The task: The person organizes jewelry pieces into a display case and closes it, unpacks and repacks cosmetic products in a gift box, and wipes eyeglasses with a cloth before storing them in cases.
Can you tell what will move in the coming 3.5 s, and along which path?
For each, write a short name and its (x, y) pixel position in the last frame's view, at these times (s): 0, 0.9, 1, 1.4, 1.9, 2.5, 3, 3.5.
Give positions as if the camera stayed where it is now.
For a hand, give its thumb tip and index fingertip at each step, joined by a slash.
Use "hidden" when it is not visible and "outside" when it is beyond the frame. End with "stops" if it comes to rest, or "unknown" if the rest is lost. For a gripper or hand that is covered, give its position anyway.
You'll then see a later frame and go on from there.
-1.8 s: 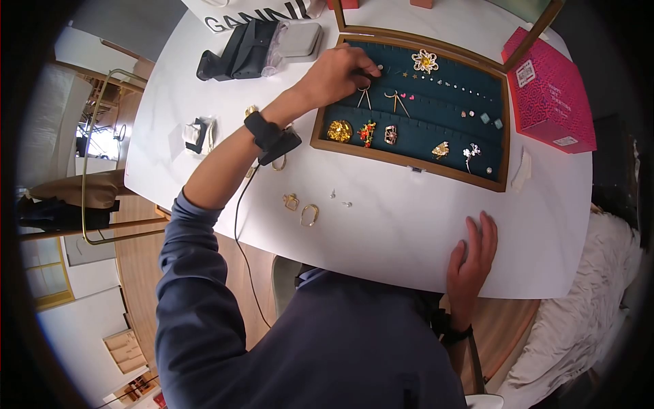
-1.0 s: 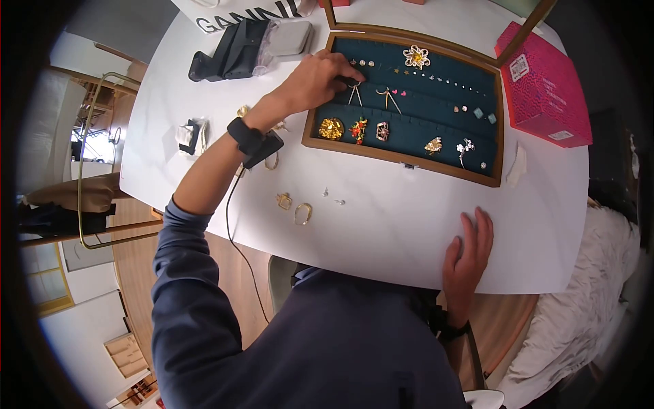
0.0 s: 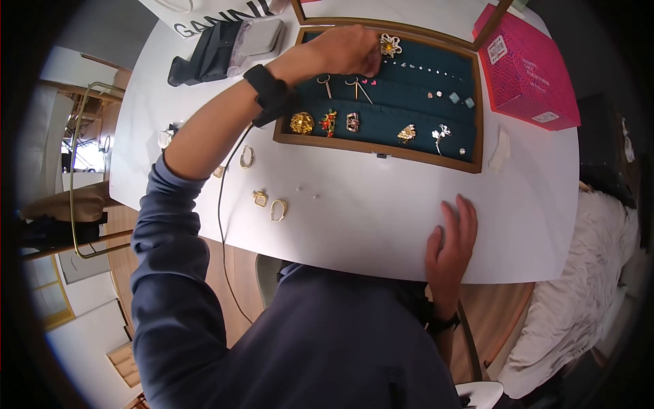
left hand: (371, 73)/(372, 68) (380, 64)/(381, 63) (383, 66)/(383, 64) (384, 75)/(384, 75) (382, 79)/(382, 76) (384, 81)/(388, 78) (387, 74)/(392, 78) (390, 80)/(398, 79)

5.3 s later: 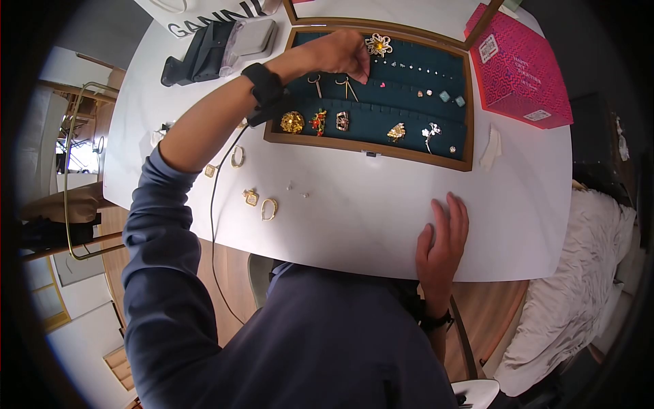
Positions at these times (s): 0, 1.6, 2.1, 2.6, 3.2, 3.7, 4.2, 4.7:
left hand: (362, 80)/(364, 74) (392, 64)/(394, 62) (443, 89)/(442, 83) (449, 99)/(451, 95) (453, 85)/(453, 85) (450, 102)/(445, 90) (447, 96)/(449, 84) (446, 96)/(447, 82)

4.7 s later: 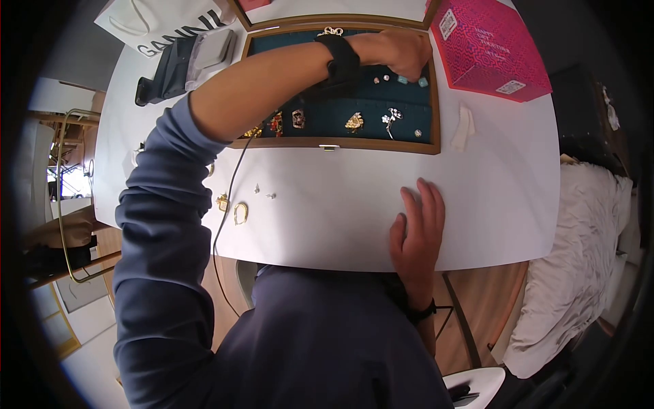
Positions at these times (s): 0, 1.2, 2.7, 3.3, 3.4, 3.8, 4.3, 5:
left hand: (408, 79)/(409, 65) (322, 91)/(323, 89) (321, 103)/(322, 101) (322, 85)/(325, 81) (326, 92)/(328, 85) (329, 103)/(332, 94) (326, 108)/(327, 97) (247, 46)/(259, 38)

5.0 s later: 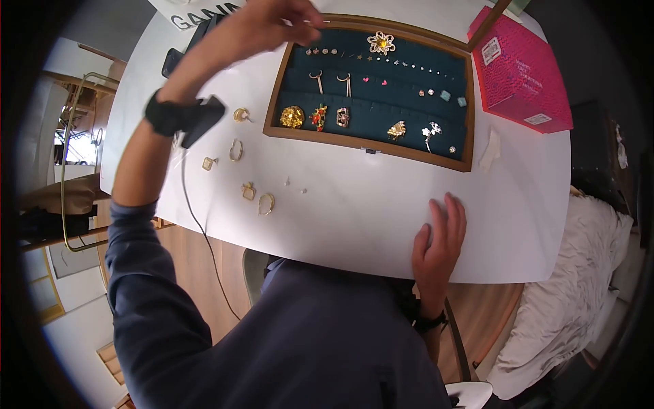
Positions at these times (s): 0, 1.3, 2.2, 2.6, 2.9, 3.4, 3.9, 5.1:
small silver stud earring: (304, 191) (304, 191) (304, 191) (304, 191) (289, 187) (262, 178) (231, 168) (162, 173)
left hand: (310, 34)/(323, 29) (273, 217)/(262, 208) (271, 214)/(265, 210) (272, 219)/(266, 210) (297, 198)/(298, 186) (296, 198)/(293, 194) (222, 168)/(225, 164) (163, 177)/(160, 170)
right hand: (431, 229)/(435, 205) (438, 231)/(450, 207) (408, 226)/(406, 207) stops

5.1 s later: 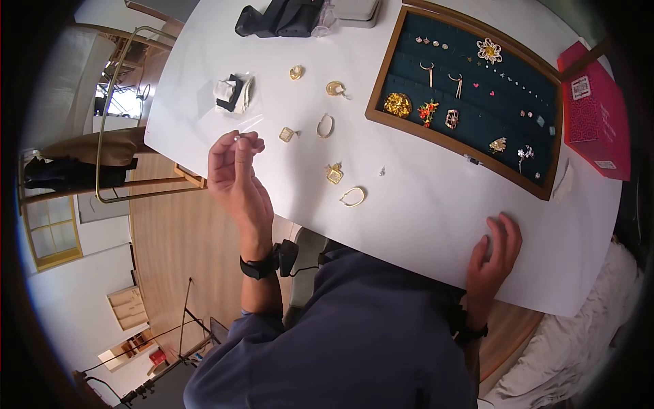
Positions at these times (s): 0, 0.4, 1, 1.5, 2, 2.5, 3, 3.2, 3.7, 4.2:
small silver stud earring: (238, 137) (239, 136) (341, 80) (412, 54) (417, 62) (410, 58) (409, 59) (410, 59) hidden hidden
left hand: (240, 143)/(236, 133) (240, 140)/(239, 128) (389, 47)/(397, 44) (406, 54)/(414, 52) (410, 59)/(414, 57) (406, 61)/(414, 54) (401, 45)/(412, 45) (407, 60)/(415, 55) (408, 56)/(410, 53) (415, 40)/(417, 36)

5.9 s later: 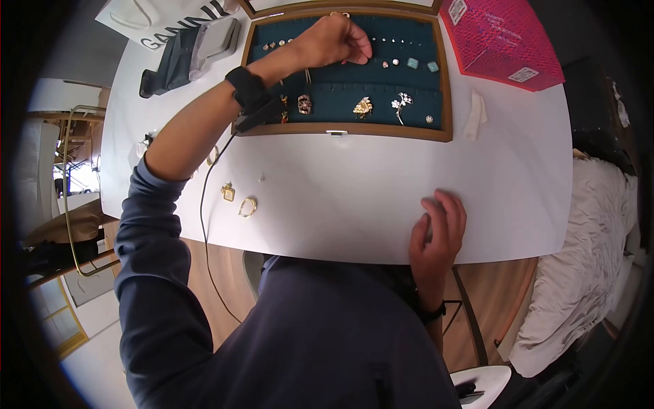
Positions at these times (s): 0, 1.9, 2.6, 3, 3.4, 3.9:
left hand: (357, 54)/(367, 55) (341, 51)/(345, 47) (336, 54)/(338, 52) (332, 61)/(337, 56) (329, 60)/(334, 58) (330, 63)/(328, 54)

